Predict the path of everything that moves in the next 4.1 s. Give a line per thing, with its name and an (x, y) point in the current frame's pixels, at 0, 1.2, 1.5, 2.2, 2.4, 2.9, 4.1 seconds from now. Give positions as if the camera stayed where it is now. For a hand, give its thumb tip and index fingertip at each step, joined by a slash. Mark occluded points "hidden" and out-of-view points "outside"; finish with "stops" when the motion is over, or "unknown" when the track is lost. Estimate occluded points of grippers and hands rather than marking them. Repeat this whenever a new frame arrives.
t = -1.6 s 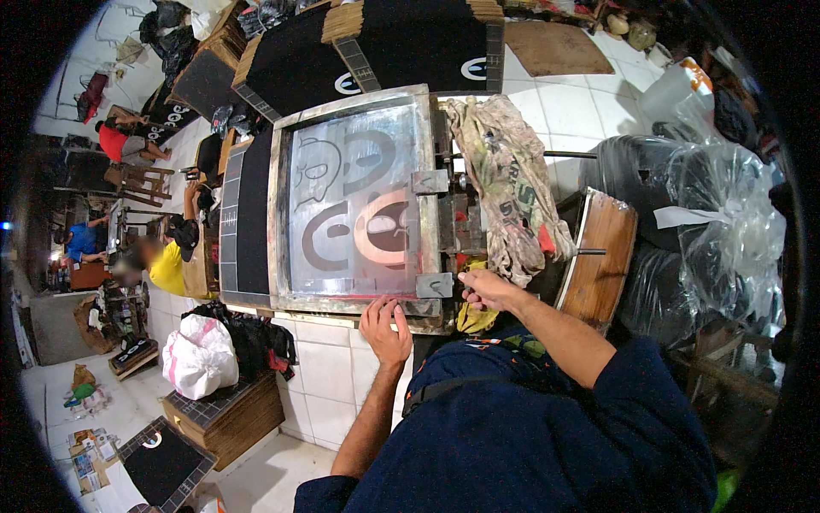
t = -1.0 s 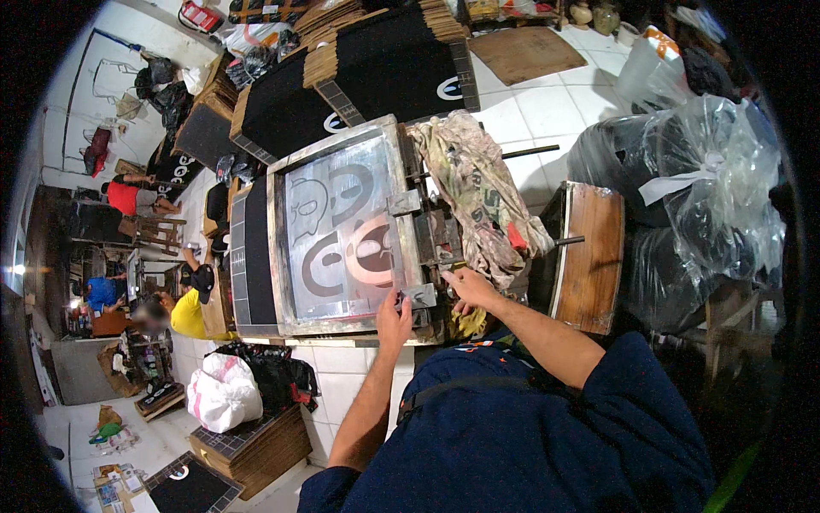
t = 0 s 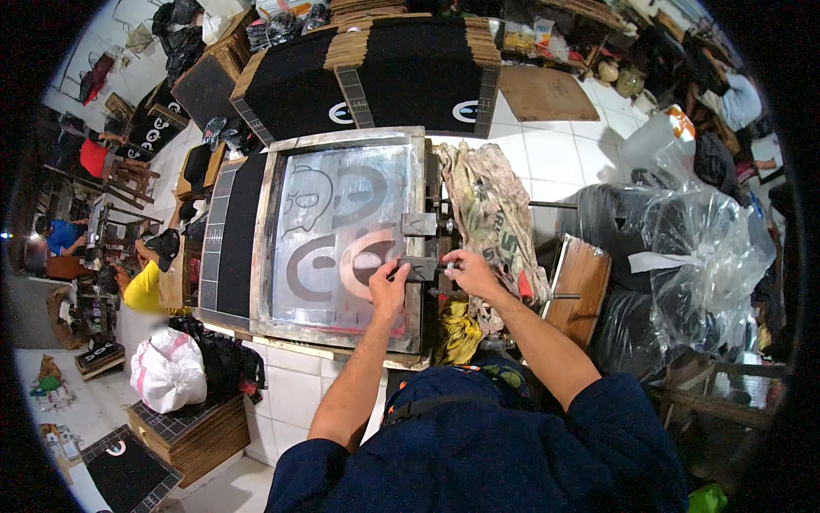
left hand: (407, 264)/(398, 256) (406, 274)/(403, 279) (406, 274)/(403, 277) (406, 272)/(403, 277) (407, 272)/(403, 276) (408, 272)/(398, 274) (336, 297)/(317, 292)
right hand: (447, 271)/(446, 259) (445, 269)/(445, 269) (445, 264)/(449, 262) (446, 251)/(448, 268) (442, 252)/(451, 271) (448, 255)/(450, 278) (456, 255)/(463, 274)

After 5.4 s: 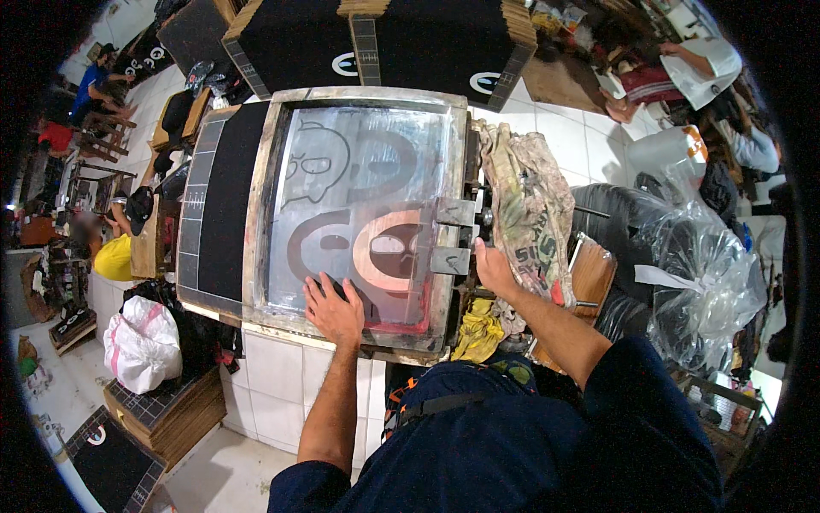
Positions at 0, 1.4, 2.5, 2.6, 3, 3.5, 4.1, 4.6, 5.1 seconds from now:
stained camouflage rag: (529, 205) (529, 205) (529, 205) (529, 205) (529, 205) (529, 205) (553, 210) (561, 116) (512, 176)
left hand: (345, 283)/(320, 274) (340, 285)/(319, 276) (341, 288)/(320, 277) (341, 289)/(320, 278) (337, 284)/(311, 273) (325, 277)/(304, 267) (335, 331)/(320, 317) (329, 346)/(314, 336) (488, 255)/(467, 226)
right hand: (478, 244)/(479, 267) (484, 229)/(484, 242) (485, 201)/(485, 224) (486, 201)/(486, 223) (480, 204)/(480, 212) (533, 298)/(565, 291) (585, 181)/(583, 172) (594, 85)/(588, 67) (526, 172)/(526, 167)

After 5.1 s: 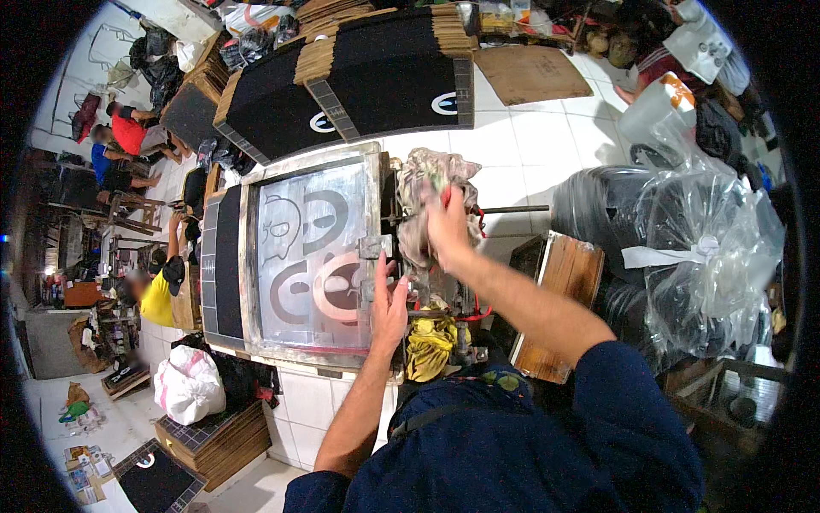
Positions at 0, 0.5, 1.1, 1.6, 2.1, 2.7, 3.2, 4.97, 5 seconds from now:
stained camouflage rag: (433, 199) (424, 216) (409, 215) (431, 200) (446, 214) (445, 206) stops
metal wrench: hidden hidden hidden hidden hidden (581, 215) (541, 384) hidden hidden
red cord: (477, 312) (477, 264) (476, 261) (491, 240) (525, 249) (540, 272) (478, 384) (413, 424) (412, 426)
left hand: (402, 280)/(385, 257) (383, 244)/(387, 244) (367, 220)/(366, 218) (446, 253)/(438, 244) (499, 269)/(493, 258) (424, 326)/(433, 316) (450, 366)/(464, 359) (383, 407)/(376, 415) (383, 407)/(376, 415)
right hand: (429, 194)/(438, 188) (486, 233)/(485, 231) (478, 234)/(479, 234) (479, 203)/(471, 204) (566, 234)/(559, 241) (592, 224)/(583, 208) (514, 322)/(500, 314) (470, 323)/(471, 315) (467, 325)/(468, 317)

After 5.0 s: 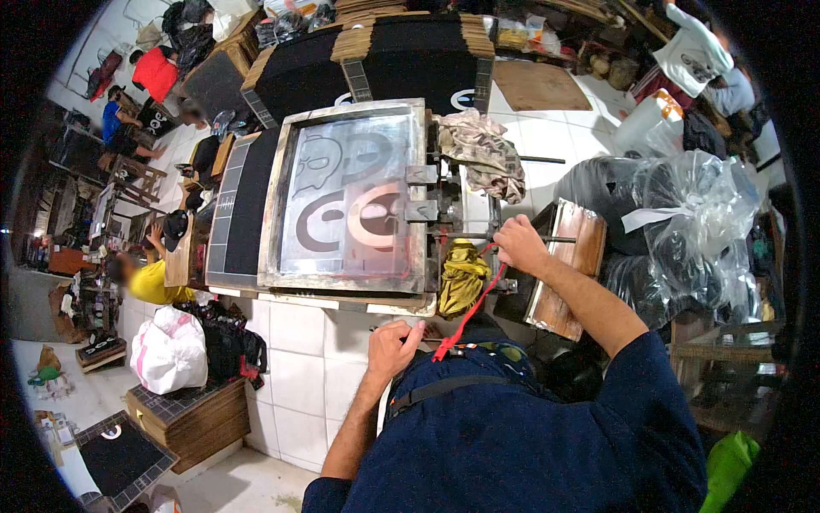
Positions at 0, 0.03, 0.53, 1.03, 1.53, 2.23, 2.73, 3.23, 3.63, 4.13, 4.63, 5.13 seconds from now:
metal wrench: hidden hidden hidden hidden hidden hidden hidden hidden hidden (525, 194) (549, 185) (533, 231)
metal wrench: (395, 332) (395, 332) (432, 309) (451, 294) (466, 280) (460, 262) (474, 252) (467, 253) (415, 292) (389, 299) (376, 284) (345, 293)
red cord: (479, 301) (479, 302) (503, 265) (522, 258) (530, 232) (507, 310) (512, 245) (508, 249) (565, 326) (501, 261) (484, 247) (460, 266)
left hand: (421, 325)/(409, 339) (421, 325)/(408, 339) (445, 304)/(434, 311) (488, 279)/(482, 249) (469, 294)/(466, 268) (463, 242)/(483, 259) (481, 288)/(473, 286) (480, 261)/(492, 274) (413, 267)/(427, 277) (401, 282)/(416, 289) (383, 284)/(400, 281) (351, 290)/(367, 283)
right hand: (501, 251)/(503, 242) (499, 252)/(501, 242) (487, 196)/(494, 219) (587, 224)/(577, 252) (558, 163)/(564, 194) (557, 359)/(562, 371) (493, 258)/(480, 261) (473, 282)/(463, 289) (624, 257)/(619, 262) (537, 181)/(526, 185) (538, 199)/(544, 196) (526, 233)/(531, 229)

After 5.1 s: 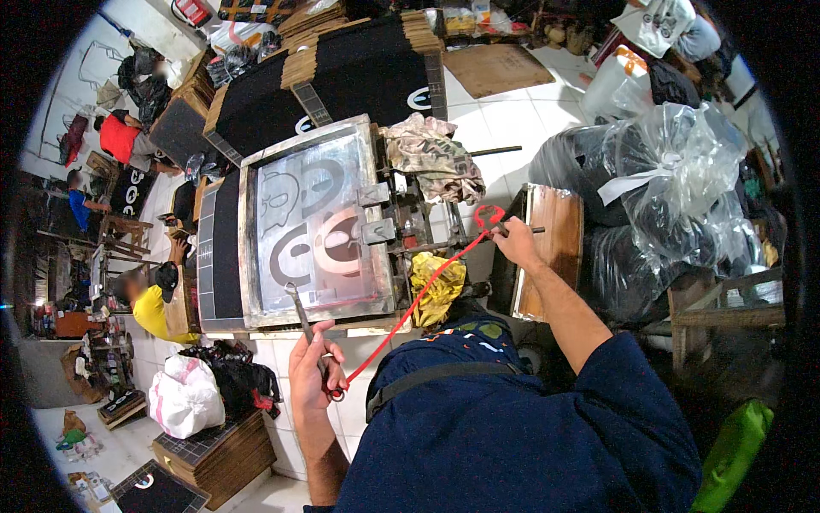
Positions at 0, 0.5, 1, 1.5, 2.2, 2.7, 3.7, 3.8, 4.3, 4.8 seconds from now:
metal wrench: (502, 230) (491, 249) (491, 183) (393, 170) (428, 185) (443, 177) (431, 235) stops
metal wrench: (310, 336) (321, 319) (243, 355) (370, 291) (287, 338) (407, 295) (425, 294) (427, 293) (430, 287) (429, 272)
red cord: (425, 285) (420, 293) (405, 305) (438, 263) (415, 296) (450, 265) (474, 257) stops
left hand: (314, 333)/(330, 323) (323, 314)/(344, 304) (227, 349)/(252, 331) (368, 292)/(386, 285) (272, 317)/(283, 307) (402, 293)/(405, 290) (437, 286)/(430, 277) (438, 285)/(431, 276) (440, 280)/(434, 272) (437, 264)/(442, 261)
right hand: (495, 232)/(500, 227) (480, 253)/(485, 246) (477, 192)/(477, 185) (393, 178)/(389, 172) (439, 191)/(428, 189) (450, 196)/(443, 181) (439, 235)/(434, 239) (437, 232)/(439, 234) (440, 231)/(444, 230) (439, 234)/(446, 233)

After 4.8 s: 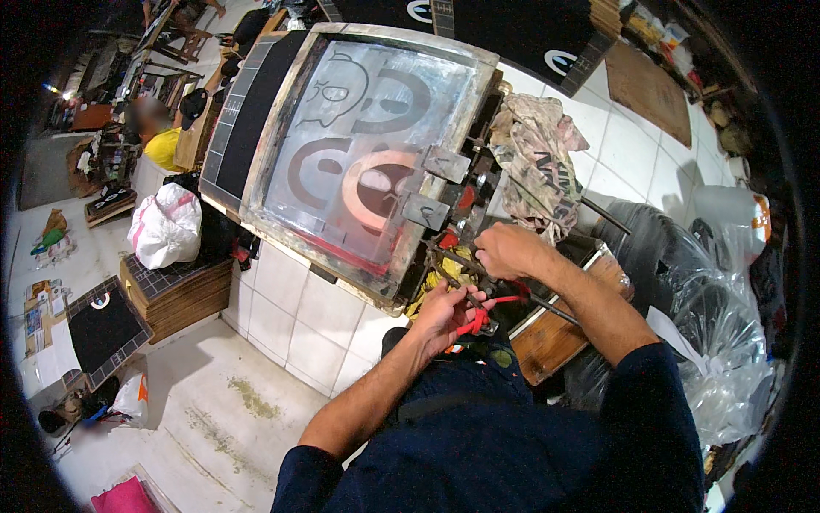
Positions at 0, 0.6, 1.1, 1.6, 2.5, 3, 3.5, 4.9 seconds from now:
metal wrench: (479, 246) hidden hidden (477, 248) (493, 248) (531, 159) (535, 122) (556, 270)
metal wrench: (451, 285) (439, 282) (440, 281) (452, 277) (408, 285) (467, 227) (480, 204) (500, 259)
red cord: (502, 300) (503, 297) (504, 298) (504, 298) (485, 304) (536, 269) (535, 274) (519, 285)
left hand: (464, 284)/(471, 282) (435, 268)/(444, 271) (440, 267)/(452, 274) (455, 270)/(459, 272) (417, 279)/(420, 282) (481, 246)/(486, 230) (491, 209)/(488, 192) (512, 295)/(501, 278)
right hand: (488, 255)/(496, 254) (486, 258)/(491, 256) (487, 259)/(486, 253) (485, 264)/(497, 258) (494, 262)/(495, 258) (547, 180)/(541, 162) (546, 142)/(522, 126) (528, 290)/(544, 291)

